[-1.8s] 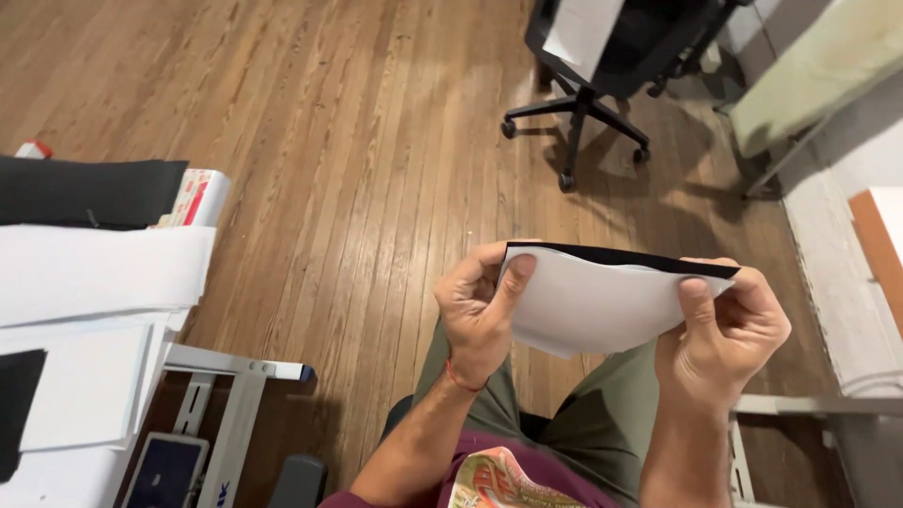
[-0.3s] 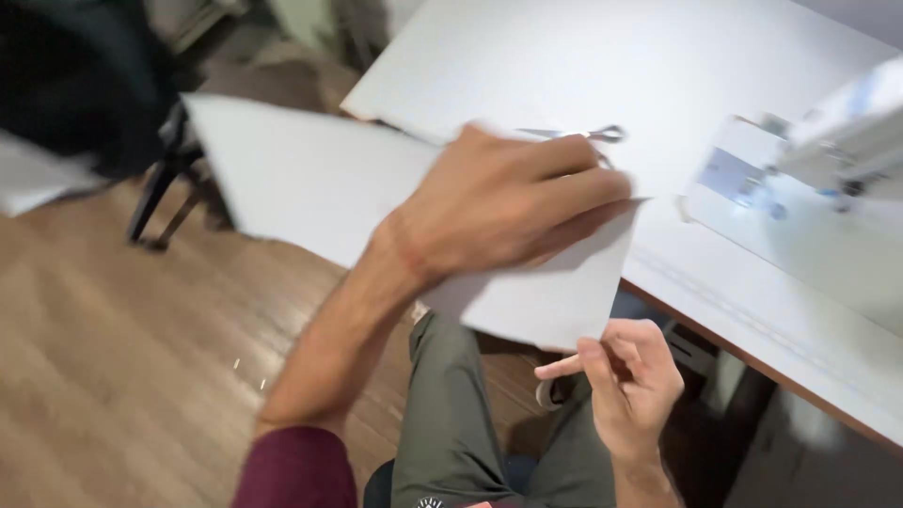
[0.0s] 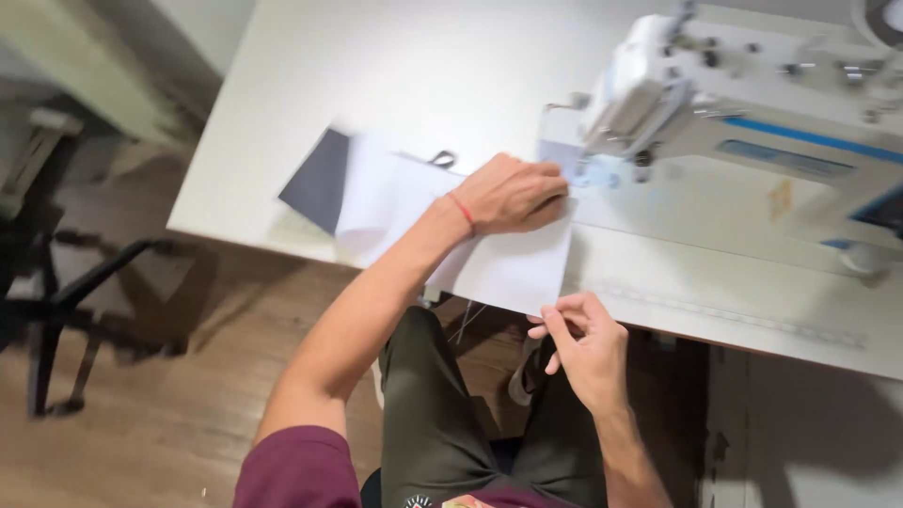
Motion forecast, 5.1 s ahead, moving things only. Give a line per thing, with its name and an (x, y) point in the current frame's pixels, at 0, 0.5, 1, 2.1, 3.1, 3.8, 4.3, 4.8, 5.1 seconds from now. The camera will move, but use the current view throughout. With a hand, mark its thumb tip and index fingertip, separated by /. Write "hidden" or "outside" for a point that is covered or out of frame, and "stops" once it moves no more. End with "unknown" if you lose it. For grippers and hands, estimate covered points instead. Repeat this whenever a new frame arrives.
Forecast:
white and black fabric panels: (430, 233) (425, 215) (428, 204) (432, 187) stops
left hand: (559, 204)/(548, 198) (564, 199)/(563, 194) (566, 189)/(561, 188) (560, 176)/(564, 172) (567, 181)/(567, 161) (571, 240)/(574, 186) (566, 256)/(572, 181) stops
right hand: (545, 309)/(551, 314) (560, 288)/(560, 278) (560, 282)/(560, 268) (565, 263)/(563, 245) (565, 261)/(564, 244) (605, 262)/(604, 248) (802, 232)/(816, 243) (766, 233)/(781, 235) (815, 285)/(857, 259)

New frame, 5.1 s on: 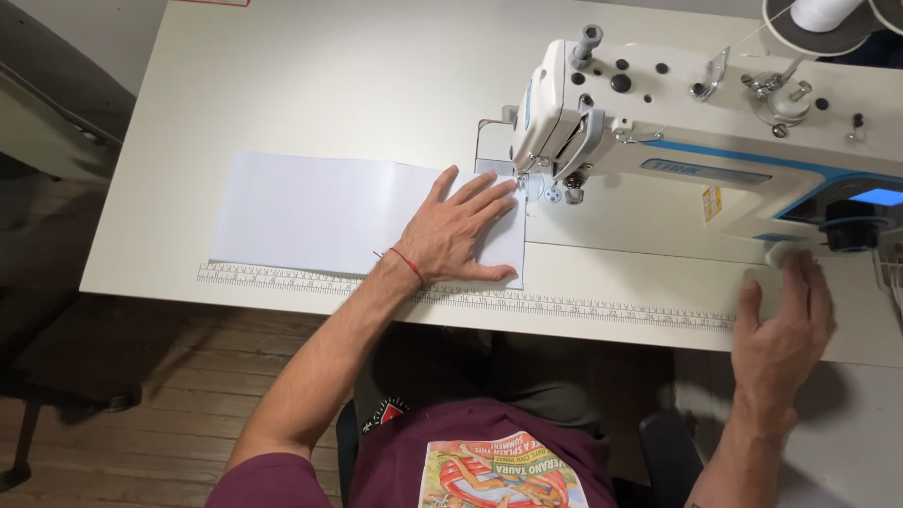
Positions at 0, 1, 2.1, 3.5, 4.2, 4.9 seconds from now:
white and black fabric panels: (368, 220) (372, 220) (377, 214) (381, 204) (382, 185) (377, 168)
left hand: (514, 278)/(514, 198) (514, 283)/(514, 205) (511, 293)/(507, 262) (505, 275)/(516, 213) (507, 252)/(516, 193) (508, 224)/(515, 177)
right hand: (753, 284)/(788, 257) (757, 280)/(797, 255) (534, 298)/(530, 272) (525, 289)/(518, 275) (526, 268)/(519, 254) (524, 248)/(519, 235)

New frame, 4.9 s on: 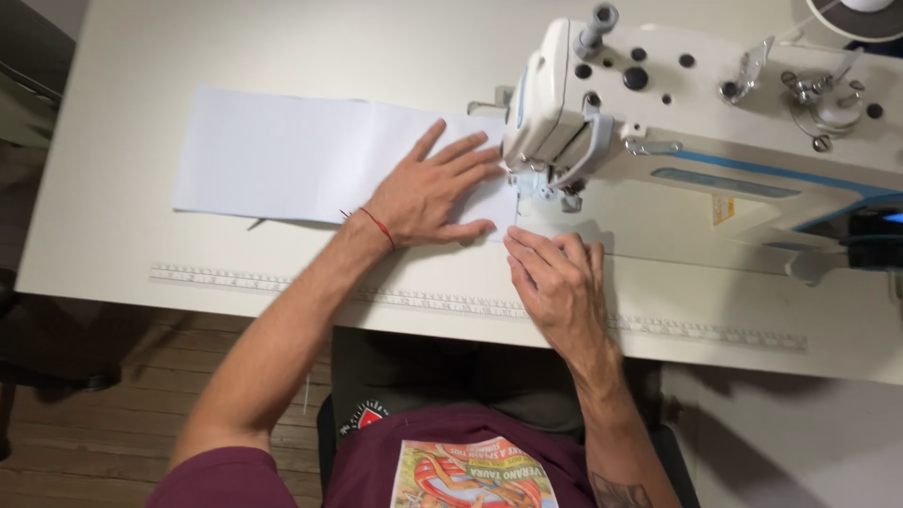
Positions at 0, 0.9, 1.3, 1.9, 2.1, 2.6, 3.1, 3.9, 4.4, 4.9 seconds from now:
white and black fabric panels: (347, 162) (351, 136) (350, 134) (348, 131) (354, 130) (354, 117) (349, 108) (370, 114) (368, 104) (375, 102)
black-handled scissors: (258, 223) (258, 223) (258, 223) (258, 223) (258, 223) (258, 223) (258, 223) (258, 223) (264, 213) (270, 204)
left hand: (494, 226)/(504, 172) (495, 210)/(503, 204) (493, 204)/(501, 200) (489, 200)/(499, 193) (487, 197)/(502, 190) (488, 183)/(496, 179) (484, 172)/(486, 175) (499, 169)/(511, 157) (493, 152)/(508, 129) (501, 139)/(509, 116)
right hand: (510, 256)/(505, 241) (515, 234)/(511, 214) (515, 230)/(509, 207) (530, 240)/(525, 210) (672, 256)/(675, 237) (744, 294)/(797, 270) (742, 298)/(774, 273) (419, 266)/(402, 260) (336, 197)/(322, 194) (336, 194)/(323, 191)

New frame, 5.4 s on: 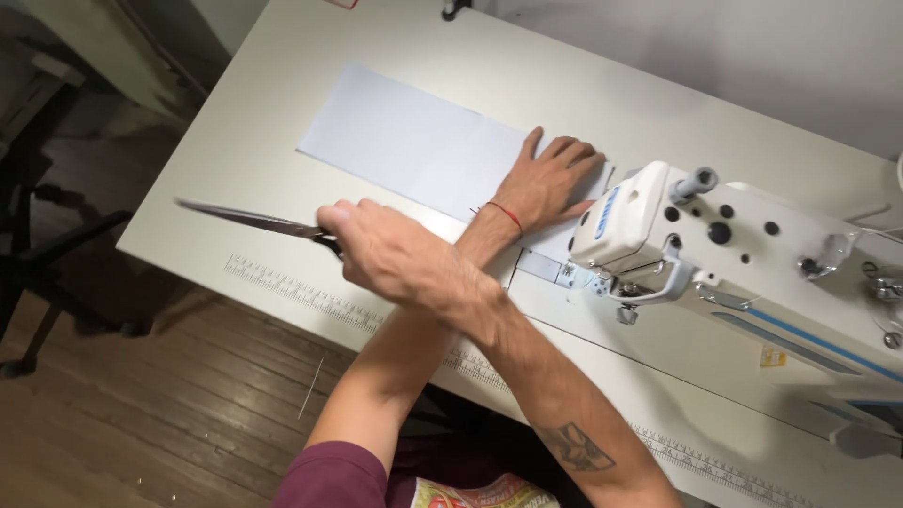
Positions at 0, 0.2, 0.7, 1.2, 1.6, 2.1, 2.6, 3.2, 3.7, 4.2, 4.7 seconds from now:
white and black fabric panels: (451, 155) (451, 153) (417, 165) (341, 209) (341, 206) (340, 210) (344, 210) (347, 213) (354, 214) (354, 214) (330, 225)
black-handled scissors: (299, 230) (323, 330) (524, 345) (512, 243) (520, 227) (445, 172) (444, 175) (433, 155) (439, 131) (419, 151) (392, 88)
left hand: (596, 200)/(601, 158) (602, 195)/(601, 155) (581, 163)/(558, 147) (455, 97)/(445, 101) (452, 99)/(453, 91) (436, 89)/(446, 79) (436, 80)/(446, 86) (423, 75)/(435, 96) (412, 67)/(424, 82) (337, 109)/(321, 108) (239, 236)/(210, 198)
right hand: (351, 238)/(320, 223) (342, 292)/(336, 275) (521, 393)/(504, 396) (512, 246)/(484, 275) (519, 244)/(503, 269) (452, 181)/(431, 212) (453, 190)/(430, 219) (434, 167)/(420, 197) (430, 138)/(422, 167) (403, 159)/(407, 182) (420, 122)/(413, 99)

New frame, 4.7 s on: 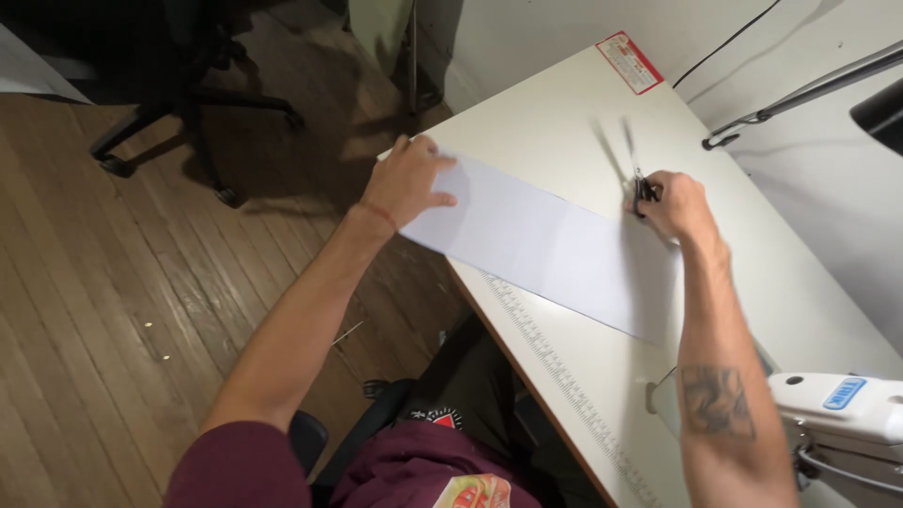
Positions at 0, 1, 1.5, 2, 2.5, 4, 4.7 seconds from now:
white and black fabric panels: (536, 243) (629, 324) (647, 460) (651, 480) (645, 471) (645, 468) (653, 467)
black-handled scissors: (638, 172) (644, 195) stops
left hand: (456, 204)/(454, 162) (664, 407)/(699, 388) (625, 484)/(670, 443) (637, 507)/(676, 460) (619, 500)/(686, 448) (631, 495)/(675, 447) (641, 475)/(683, 447)
right hand: (638, 208)/(642, 188) (698, 461)/(839, 451) unknown

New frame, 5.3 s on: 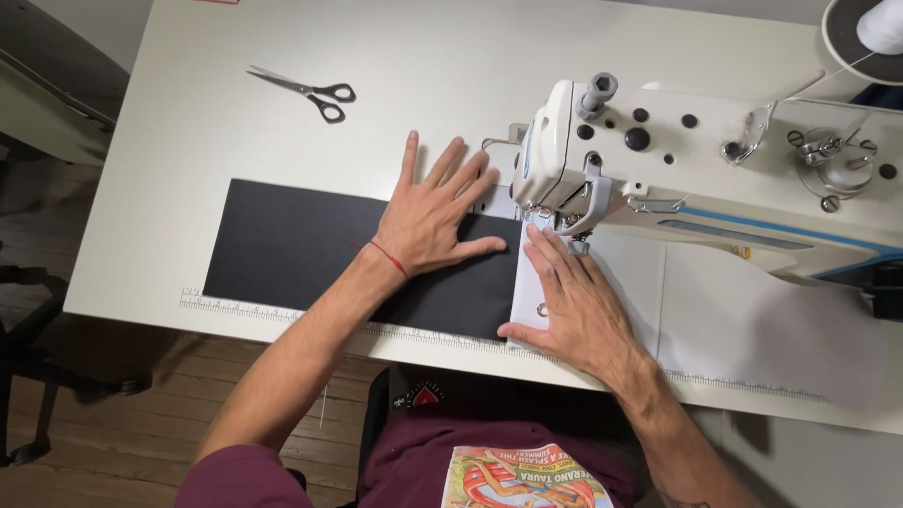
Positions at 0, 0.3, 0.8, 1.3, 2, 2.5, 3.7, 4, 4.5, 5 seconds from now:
left hand: (509, 248)/(499, 175) (514, 308)/(522, 241) (515, 312)/(521, 231) stops
right hand: (497, 335)/(526, 249) (496, 333)/(524, 246) (500, 324)/(526, 237) (501, 326)/(528, 235) (499, 330)/(530, 232) (593, 234)/(587, 227) (754, 333)/(819, 316) (770, 326)/(797, 315) (762, 324)/(809, 310) (506, 284)/(530, 235)

